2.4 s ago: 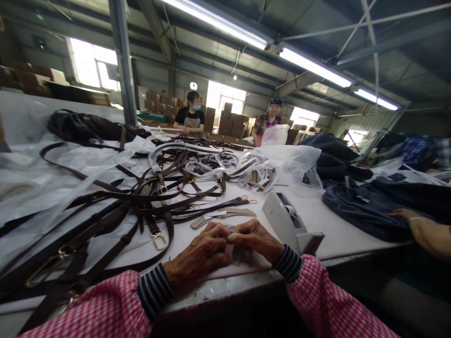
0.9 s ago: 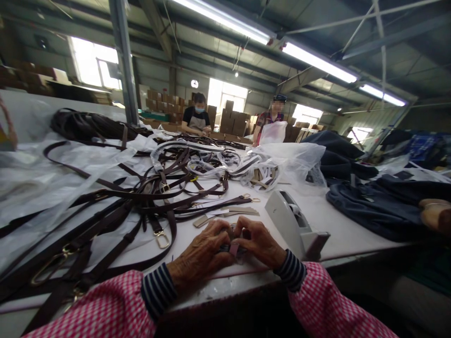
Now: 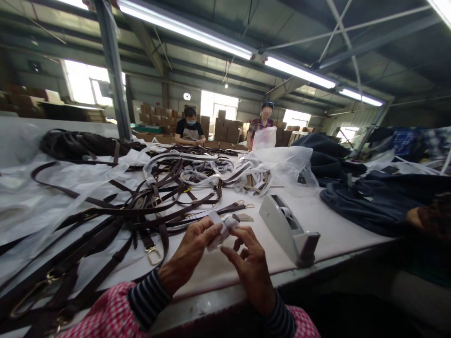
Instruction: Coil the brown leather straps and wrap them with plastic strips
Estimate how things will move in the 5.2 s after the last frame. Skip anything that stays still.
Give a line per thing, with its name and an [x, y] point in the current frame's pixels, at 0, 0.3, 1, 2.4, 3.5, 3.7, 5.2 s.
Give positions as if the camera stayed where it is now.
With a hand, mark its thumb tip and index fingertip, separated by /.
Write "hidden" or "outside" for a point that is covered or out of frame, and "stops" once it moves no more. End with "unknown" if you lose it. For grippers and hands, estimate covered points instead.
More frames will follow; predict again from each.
coiled brown strap in plastic wrap: [222, 231] [219, 226] [218, 230] [215, 247] [218, 256] [225, 250] [214, 225]
left hand: [223, 223]/[219, 235] [220, 221]/[214, 236] [214, 240]/[212, 245] [218, 257]/[218, 258] [220, 250]/[220, 254] [225, 244]/[222, 253] [213, 232]/[211, 235]
right hand: [224, 248]/[227, 236] [219, 238]/[228, 245] [253, 220]/[259, 223] [221, 248]/[220, 256] [242, 262]/[221, 237] [235, 266]/[221, 234] [319, 246]/[326, 261]

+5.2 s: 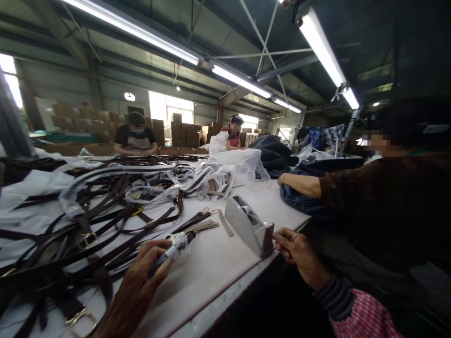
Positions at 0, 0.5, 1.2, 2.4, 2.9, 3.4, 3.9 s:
coiled brown strap in plastic wrap: [173, 249] [168, 250] [160, 252] hidden hidden hidden hidden
left hand: [172, 258]/[171, 261] [167, 256]/[167, 264] [157, 260]/[159, 266] unknown
right hand: [273, 235]/[280, 245] [210, 257]/[221, 269] [160, 252]/[173, 267] unknown

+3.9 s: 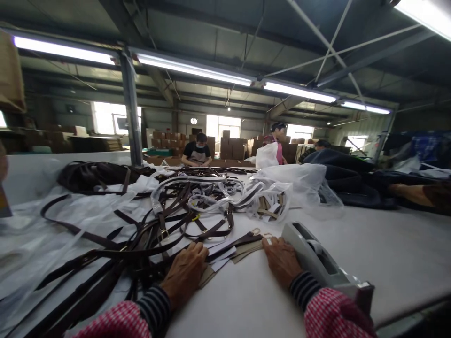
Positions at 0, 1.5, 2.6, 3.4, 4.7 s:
long brown strap in plastic sleeve: [208, 200] [208, 202] [175, 299] [256, 113] hidden
left hand: [204, 261]/[208, 261] [201, 265]/[208, 266] [164, 223]/[161, 215] [160, 109]/[150, 128] outside
right hand: [273, 247]/[264, 244] [200, 216]/[202, 210] outside [348, 156]/[345, 152] outside

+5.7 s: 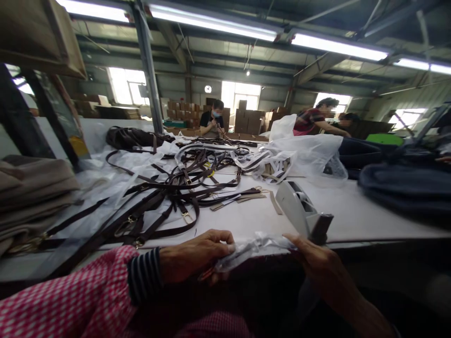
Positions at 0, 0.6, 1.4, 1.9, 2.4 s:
long brown strap in plastic sleeve: [257, 246] [260, 269] [262, 246] [263, 250] [271, 241]
left hand: [243, 248]/[234, 254] [231, 239]/[221, 248] [251, 257]/[254, 278] [247, 281]/[251, 292] [244, 249]/[240, 259]
right hand: [293, 247]/[280, 238] [300, 291]/[289, 275] [278, 243]/[267, 231] [284, 242]/[272, 232] [282, 242]/[284, 260]

